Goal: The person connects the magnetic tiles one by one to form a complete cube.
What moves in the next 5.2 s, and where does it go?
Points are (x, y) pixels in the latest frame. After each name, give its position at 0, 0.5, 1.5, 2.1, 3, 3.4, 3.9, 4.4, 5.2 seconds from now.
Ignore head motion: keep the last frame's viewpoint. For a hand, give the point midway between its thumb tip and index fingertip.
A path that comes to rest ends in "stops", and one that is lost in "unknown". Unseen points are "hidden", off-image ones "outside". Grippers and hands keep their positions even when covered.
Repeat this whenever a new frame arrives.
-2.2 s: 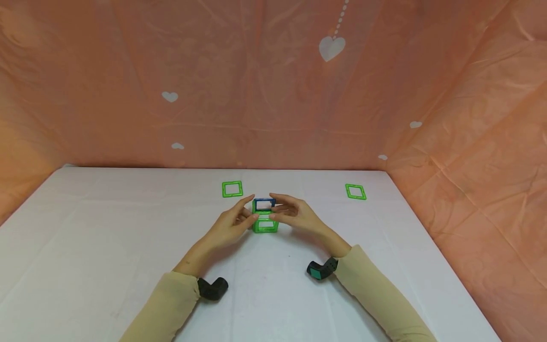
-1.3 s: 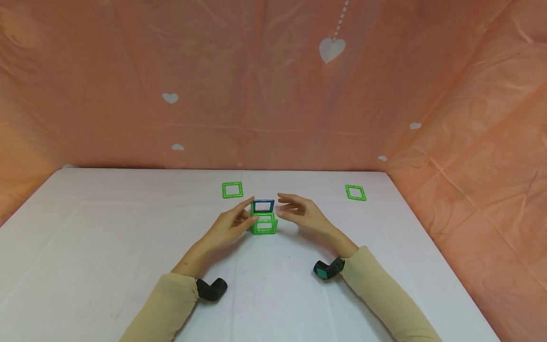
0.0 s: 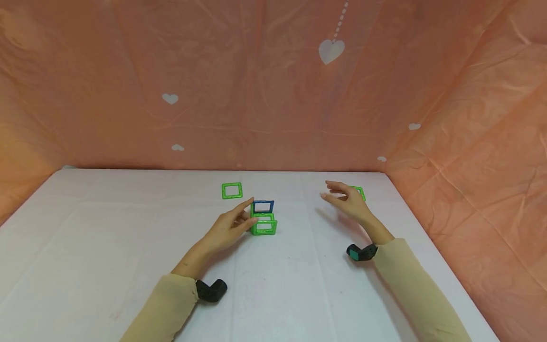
green square magnetic tile: (357, 193) (357, 193) (357, 193) (354, 192) (353, 194) (350, 195) (345, 196) (340, 197) (329, 196)
right hand: (321, 189) (331, 188) (343, 190) (345, 191) (344, 195) (341, 195) (336, 195) (330, 195) (320, 195)

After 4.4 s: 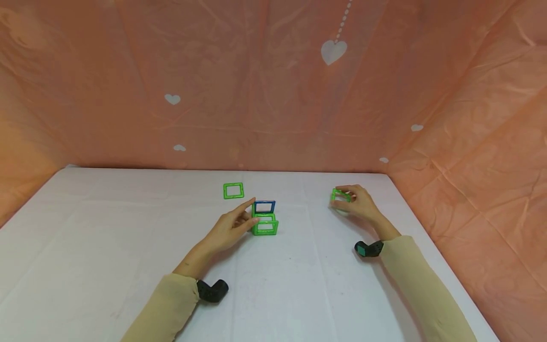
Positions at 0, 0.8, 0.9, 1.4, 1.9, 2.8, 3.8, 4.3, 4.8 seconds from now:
green square magnetic tile: (341, 198) (330, 197) (328, 197) (321, 199) (313, 201) (304, 206) (293, 212) (287, 215) (282, 217)
right hand: (332, 196) (321, 196) (320, 195) (314, 196) (307, 198) (300, 202) (291, 208) (286, 211) (282, 212)

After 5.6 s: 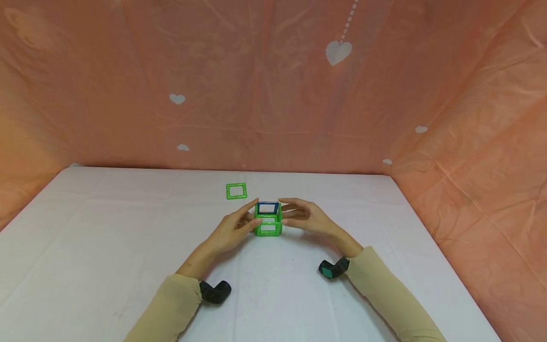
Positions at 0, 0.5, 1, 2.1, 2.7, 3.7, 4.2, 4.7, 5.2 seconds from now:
green square magnetic tile: (237, 191) (237, 191) (237, 191) (237, 191) (237, 191) (239, 199) (239, 197) (248, 194) (258, 198)
left hand: (256, 210) (256, 210) (256, 210) (237, 192) (233, 189) (234, 197) (234, 198) (243, 195) (253, 200)

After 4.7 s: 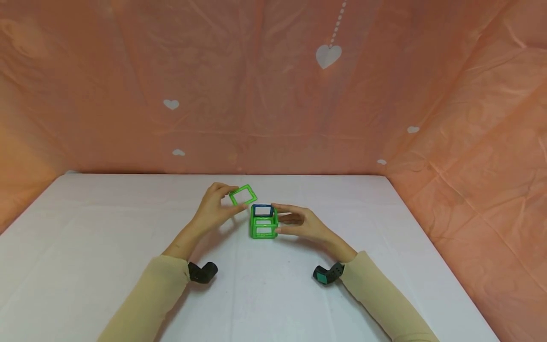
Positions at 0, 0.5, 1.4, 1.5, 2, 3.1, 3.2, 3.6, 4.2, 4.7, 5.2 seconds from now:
green square magnetic tile: (243, 197) (252, 200) (261, 211) (262, 212) stops
left hand: (238, 198) (248, 202) (257, 210) (258, 212) (258, 212) (251, 205) (251, 205) (251, 206) (251, 207) (252, 210) (248, 204)
right hand: (272, 219) (272, 220) (272, 219) (272, 218) (274, 213) (269, 208) (269, 207) (269, 207) (269, 207) (269, 210) (276, 208)

